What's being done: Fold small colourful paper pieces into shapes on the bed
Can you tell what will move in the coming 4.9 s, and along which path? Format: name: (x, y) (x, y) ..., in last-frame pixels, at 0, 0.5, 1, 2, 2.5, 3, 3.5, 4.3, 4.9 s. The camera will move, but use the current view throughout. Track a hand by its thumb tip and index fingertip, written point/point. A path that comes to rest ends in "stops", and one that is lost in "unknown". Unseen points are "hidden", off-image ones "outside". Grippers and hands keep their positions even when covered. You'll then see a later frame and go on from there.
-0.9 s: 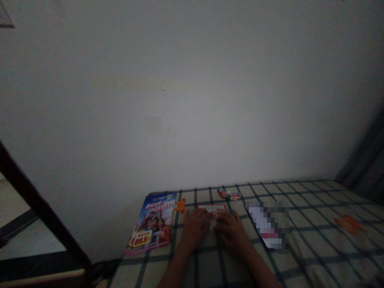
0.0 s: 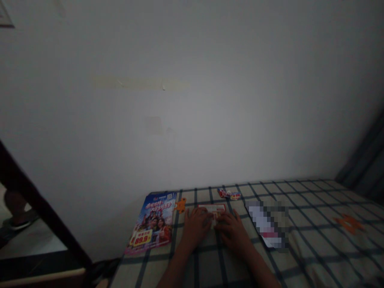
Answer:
right hand: (224, 234)/(214, 230) (223, 233)/(214, 230) (223, 234)/(214, 230) (223, 225)/(217, 219) (223, 228)/(217, 223) (223, 229)/(216, 226) (224, 223)/(221, 220) (228, 220)/(223, 215) (232, 217)/(228, 210)

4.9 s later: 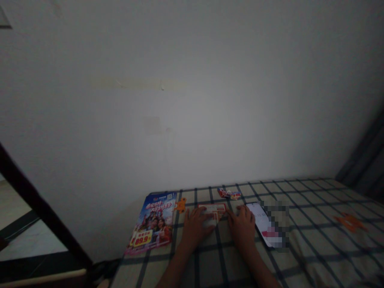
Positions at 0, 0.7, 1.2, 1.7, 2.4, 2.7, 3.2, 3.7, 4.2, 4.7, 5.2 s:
right hand: (232, 216)/(228, 209) (226, 216)/(226, 216) (224, 219)/(225, 216) (222, 228)/(225, 215) (229, 223)/(225, 215) (225, 227)/(221, 225) (228, 220)/(226, 220) (231, 214)/(229, 212) (229, 214)/(227, 212) (225, 218)/(226, 215) (222, 228)/(226, 215)

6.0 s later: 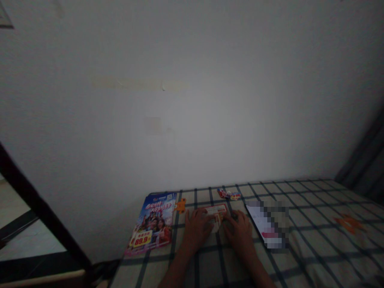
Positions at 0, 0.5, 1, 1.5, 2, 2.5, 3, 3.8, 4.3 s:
left hand: (213, 226)/(215, 218) (212, 226)/(215, 217) (212, 225)/(215, 217) (212, 227)/(215, 217) (213, 228)/(215, 217) (216, 234)/(214, 214) (215, 232)/(212, 223) (210, 231)/(209, 225) (210, 226)/(209, 220)
right hand: (228, 226)/(224, 215) (226, 225)/(223, 219) (222, 225)/(223, 220) (228, 213)/(229, 211) (230, 210)/(229, 208) (223, 218)/(218, 217) (220, 220)/(215, 217) (221, 222)/(216, 220) (217, 227)/(216, 220)

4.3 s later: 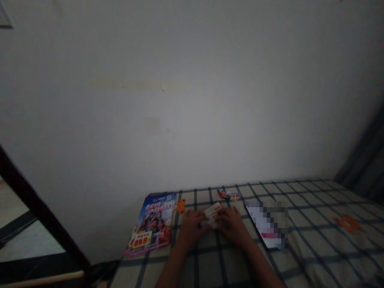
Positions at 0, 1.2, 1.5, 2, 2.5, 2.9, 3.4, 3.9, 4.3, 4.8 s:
left hand: (209, 227)/(209, 221) (211, 224)/(213, 220) (210, 223)/(212, 219) (210, 223)/(212, 219) (213, 224)/(214, 222) (213, 226)/(215, 219) (215, 225)/(215, 218) (213, 227)/(217, 218) (212, 225)/(216, 219) (211, 226)/(214, 220)
right hand: (217, 228)/(216, 221) (220, 222)/(216, 220) (219, 224)/(216, 219) (216, 223)/(214, 218) (224, 222)/(213, 216) stops

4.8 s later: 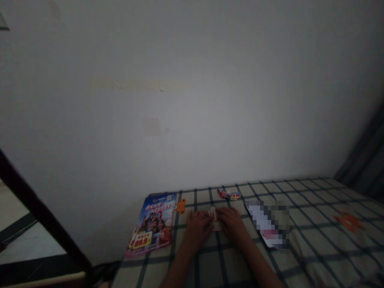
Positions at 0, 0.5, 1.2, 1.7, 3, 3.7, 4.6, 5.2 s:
right hand: (222, 220)/(216, 219) (223, 225)/(215, 222) (223, 225)/(215, 222) (223, 224)/(215, 222) (222, 225)/(215, 222) (222, 225)/(214, 222) (221, 219)/(216, 218) (218, 212)/(214, 208)

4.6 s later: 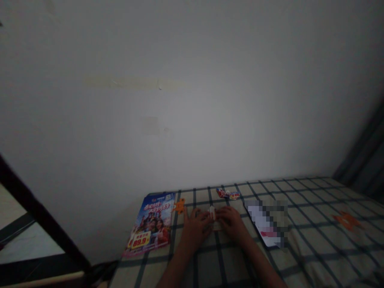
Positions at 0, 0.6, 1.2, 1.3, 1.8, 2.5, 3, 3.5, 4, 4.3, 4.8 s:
left hand: (211, 228)/(215, 219) (211, 229)/(214, 219) (212, 230)/(215, 220) (212, 230)/(215, 219) (212, 230)/(215, 219) (212, 230)/(214, 219) (212, 230)/(214, 218) (212, 230)/(214, 219) (213, 227)/(215, 217) (215, 220)/(216, 216) (213, 218)/(215, 214)
right hand: (220, 219)/(215, 218) (217, 211)/(213, 207) (219, 212)/(212, 206) (218, 211)/(212, 205) (220, 209)/(215, 204) (221, 214)/(214, 208) (223, 214)/(218, 213) (224, 217)/(218, 212) (223, 223)/(219, 215) (223, 220)/(220, 215) (221, 211)/(219, 211)

